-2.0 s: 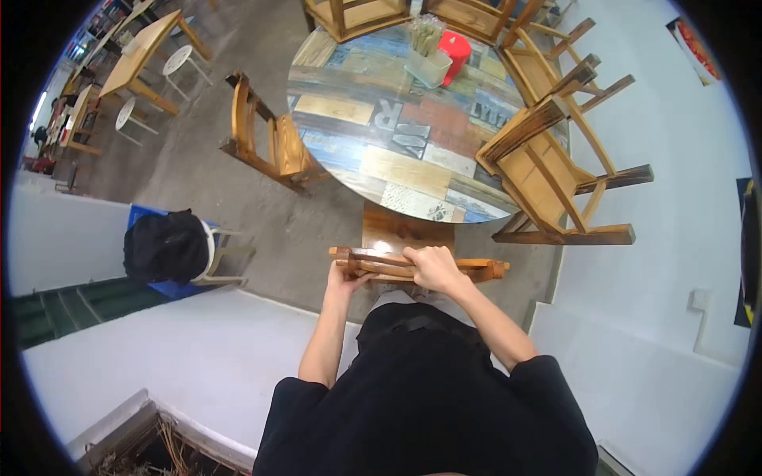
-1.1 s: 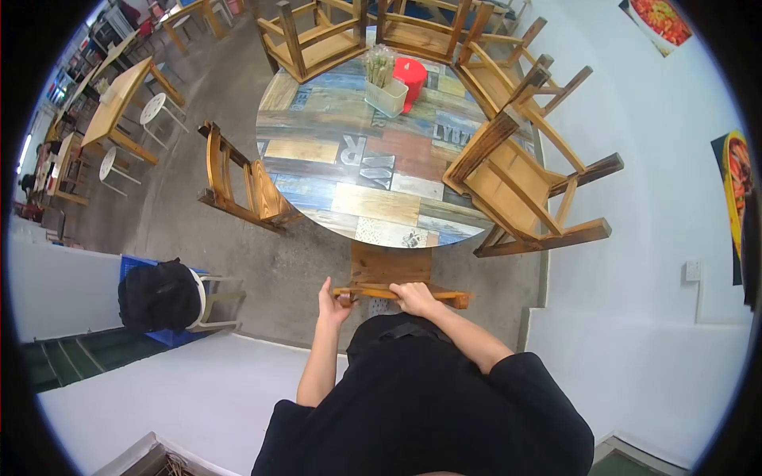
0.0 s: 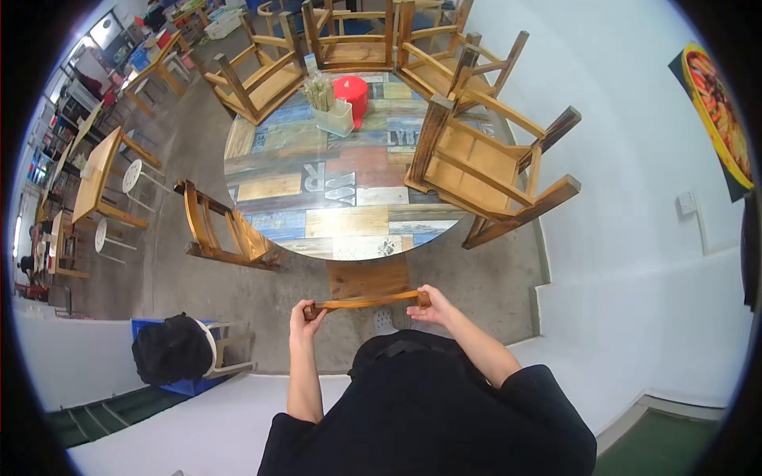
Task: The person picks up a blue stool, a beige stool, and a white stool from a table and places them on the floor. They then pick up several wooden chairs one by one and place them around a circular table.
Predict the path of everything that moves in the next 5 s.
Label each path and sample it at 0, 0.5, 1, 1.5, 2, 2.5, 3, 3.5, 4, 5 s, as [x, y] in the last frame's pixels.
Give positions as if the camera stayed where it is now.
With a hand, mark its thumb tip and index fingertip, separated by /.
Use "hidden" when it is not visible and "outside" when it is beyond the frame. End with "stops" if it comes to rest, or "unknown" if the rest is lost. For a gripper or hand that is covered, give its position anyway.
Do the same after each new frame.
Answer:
wooden chair: [369, 289] [377, 289] [399, 281] stops
wooden chair: [479, 167] [479, 167] [479, 167] [479, 167] [481, 157] [493, 156] [558, 150] [572, 197] [555, 206] [533, 181]
left hand: [309, 302]/[309, 302] [300, 304]/[288, 304] [556, 258]/[555, 245] [585, 203]/[584, 192] [545, 163]/[536, 155] [553, 143]/[539, 142] [591, 117]/[586, 119] [599, 217]/[598, 225] [556, 284]/[554, 287] [529, 222]/[527, 222]
right hand: [419, 288]/[412, 298] [443, 287]/[438, 298] [546, 280]/[538, 280] [574, 272]/[567, 272] [582, 205]/[577, 207] [574, 193]/[570, 196] [553, 130]/[544, 137] [547, 120]/[535, 123] [563, 138]/[551, 140] [550, 191]/[543, 192]

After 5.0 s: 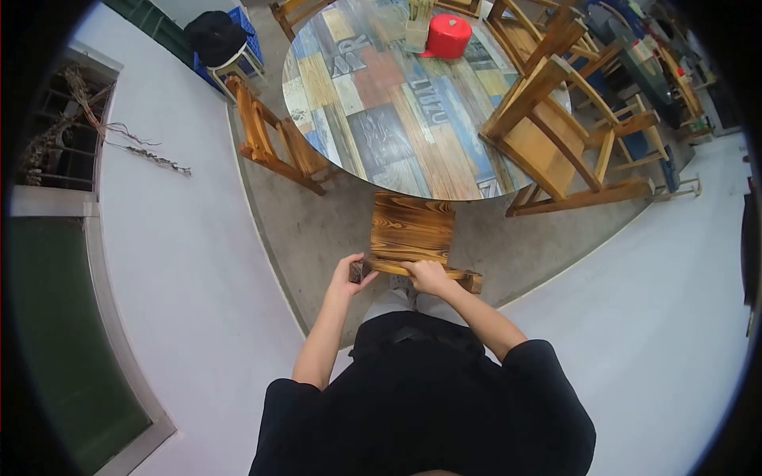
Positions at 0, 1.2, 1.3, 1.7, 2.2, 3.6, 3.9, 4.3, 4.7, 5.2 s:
wooden chair: [413, 244] [413, 237] [411, 238] [406, 237] [417, 239] [481, 225] stops
wooden chair: [554, 140] [554, 140] [554, 140] [554, 140] [554, 140] [554, 140] [553, 133] [546, 131] [582, 143] [610, 192]
left hand: [358, 252]/[366, 256] [352, 235]/[352, 236] [348, 231]/[348, 232] [342, 239]/[344, 241] [337, 239]/[317, 232] [637, 170]/[639, 165] [623, 144]/[620, 134] [625, 139]/[611, 137] [646, 133]/[639, 127] [671, 169]/[665, 175]
right hand: [414, 280]/[410, 270] [455, 265]/[450, 265] [449, 265]/[445, 266] [447, 264]/[443, 267] [459, 263]/[457, 271] [620, 239]/[615, 239] [627, 219]/[622, 220] [630, 201]/[625, 202] [631, 174]/[626, 176] [636, 123]/[625, 128]

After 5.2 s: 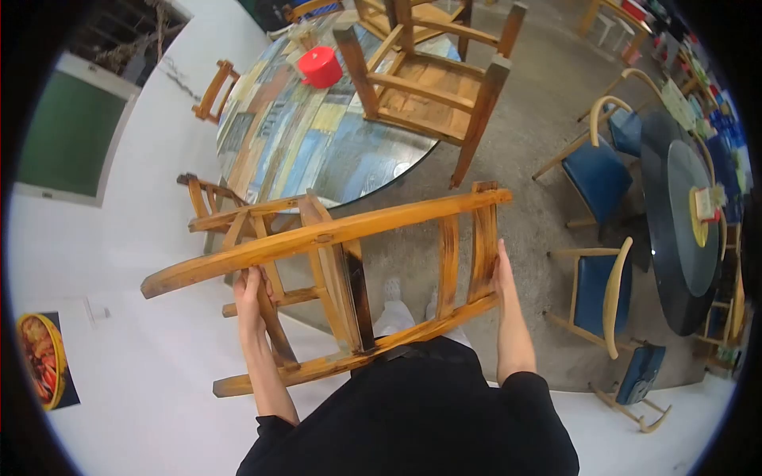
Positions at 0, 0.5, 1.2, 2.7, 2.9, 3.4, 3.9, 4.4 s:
wooden chair: [339, 280] [335, 297] [305, 260] [350, 239] [341, 236] [334, 234] [336, 238] [353, 234]
left hand: [252, 262]/[261, 269] [259, 300]/[259, 304] [258, 289]/[270, 295] [284, 253]/[290, 253] [276, 249]/[281, 248] [269, 241]/[274, 240] [269, 245]/[277, 247] [279, 240]/[264, 232]
right hand: [502, 240]/[487, 240] [442, 217]/[447, 220] [290, 245]/[295, 237] [393, 241]/[396, 246] [379, 233]/[383, 238] [367, 229]/[368, 233] [368, 238]/[369, 247] [410, 233]/[419, 236]

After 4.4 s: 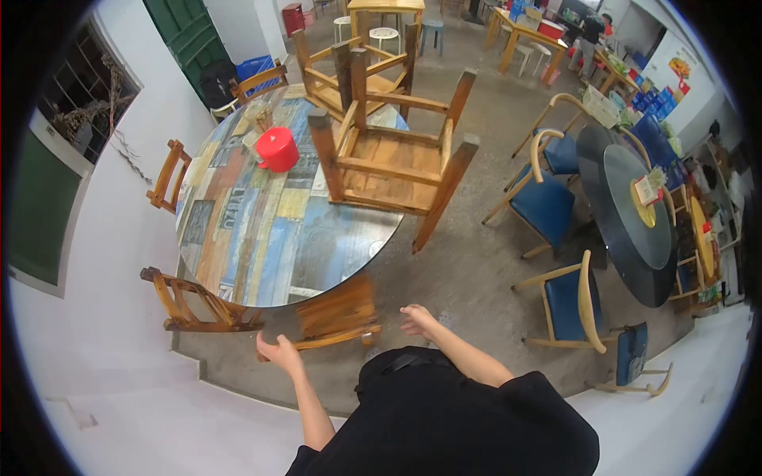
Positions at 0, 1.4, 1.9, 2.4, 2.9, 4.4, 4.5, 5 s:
wooden chair: [391, 167] [393, 157] [389, 165] [402, 154] [436, 157] [449, 217] [447, 212] [443, 185]
left hand: [278, 339]/[260, 333] [460, 130]/[450, 118] [456, 129]/[444, 131] [454, 104]/[438, 115] [478, 69]/[473, 81] [501, 247]/[494, 249] [491, 236]/[488, 232] [460, 205]/[458, 201]
right hand: [402, 309]/[407, 309] [514, 181]/[508, 185] [496, 161]/[490, 167] [493, 139]/[489, 144] [456, 88]/[449, 103] [491, 183]/[485, 192] [486, 178]/[480, 186] [472, 151]/[468, 157]

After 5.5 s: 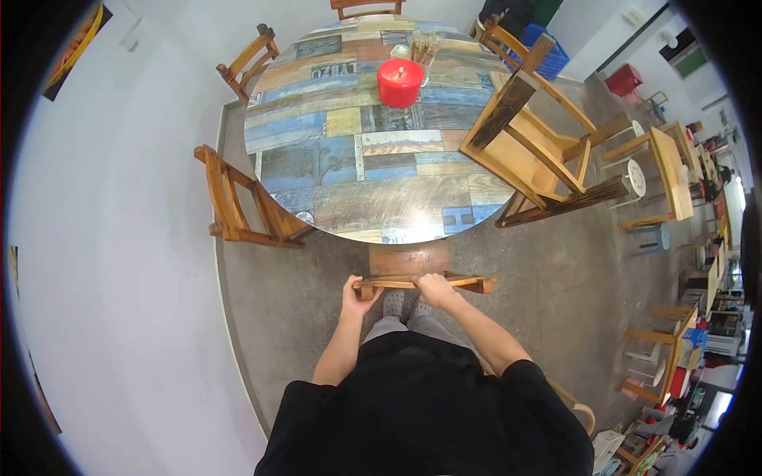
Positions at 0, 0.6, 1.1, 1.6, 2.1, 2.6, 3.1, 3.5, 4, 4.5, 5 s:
wooden chair: [413, 270] [413, 271] [416, 271] [422, 271] [459, 259] stops
wooden chair: [532, 152] [532, 152] [532, 152] [532, 152] [532, 152] [532, 152] [531, 146] [521, 142] [552, 147] [585, 181] [593, 210]
left hand: [359, 277]/[368, 276] [367, 277]/[367, 277] [363, 278]/[362, 278] [364, 278]/[364, 280] [447, 226]/[438, 215] [604, 242]/[605, 234] [603, 165]/[600, 155] [596, 147]/[586, 145] [618, 128]/[610, 126] [657, 150]/[648, 155] [620, 240]/[619, 242]
right hand: [425, 290]/[417, 283] [480, 276]/[474, 282] [479, 277]/[472, 281] [480, 276]/[474, 283] [546, 284]/[544, 278] [582, 313]/[575, 310] [602, 268]/[595, 270] [615, 220]/[610, 219] [611, 181]/[605, 181] [611, 116]/[599, 121] [610, 121]/[598, 119]

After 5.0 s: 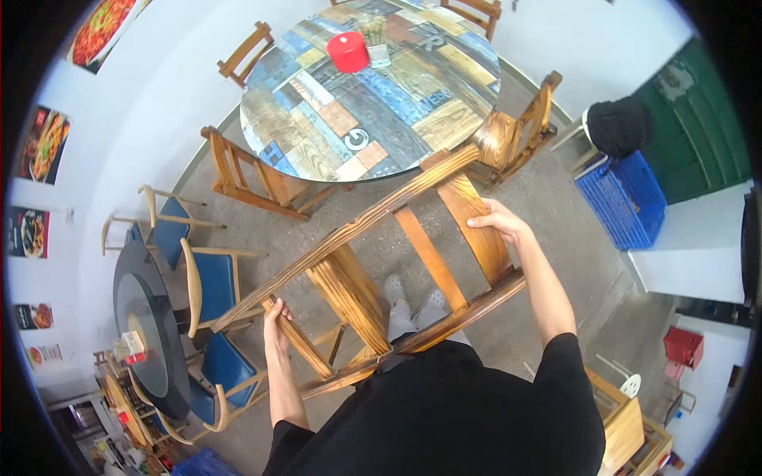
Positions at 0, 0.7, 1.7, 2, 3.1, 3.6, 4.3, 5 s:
wooden chair: [363, 292] [353, 221] [380, 222] [383, 208] [365, 194] [379, 195] [383, 186] [408, 153]
wooden chair: [514, 134] [514, 134] [514, 134] [514, 134] [514, 134] [514, 134] [526, 114] [527, 113]
left hand: [279, 298]/[281, 303] [273, 248]/[293, 255] [329, 246]/[340, 247] [323, 221]/[330, 222] [306, 196]/[315, 199] [320, 196]/[306, 205] [392, 191]/[382, 194] [488, 131]/[480, 132]
right hand: [470, 222]/[462, 208] [332, 243]/[329, 235] [435, 232]/[437, 239] [436, 206]/[434, 212] [407, 186]/[406, 197] [494, 155]/[502, 157] [541, 117]/[540, 124] [542, 89]/[544, 103]

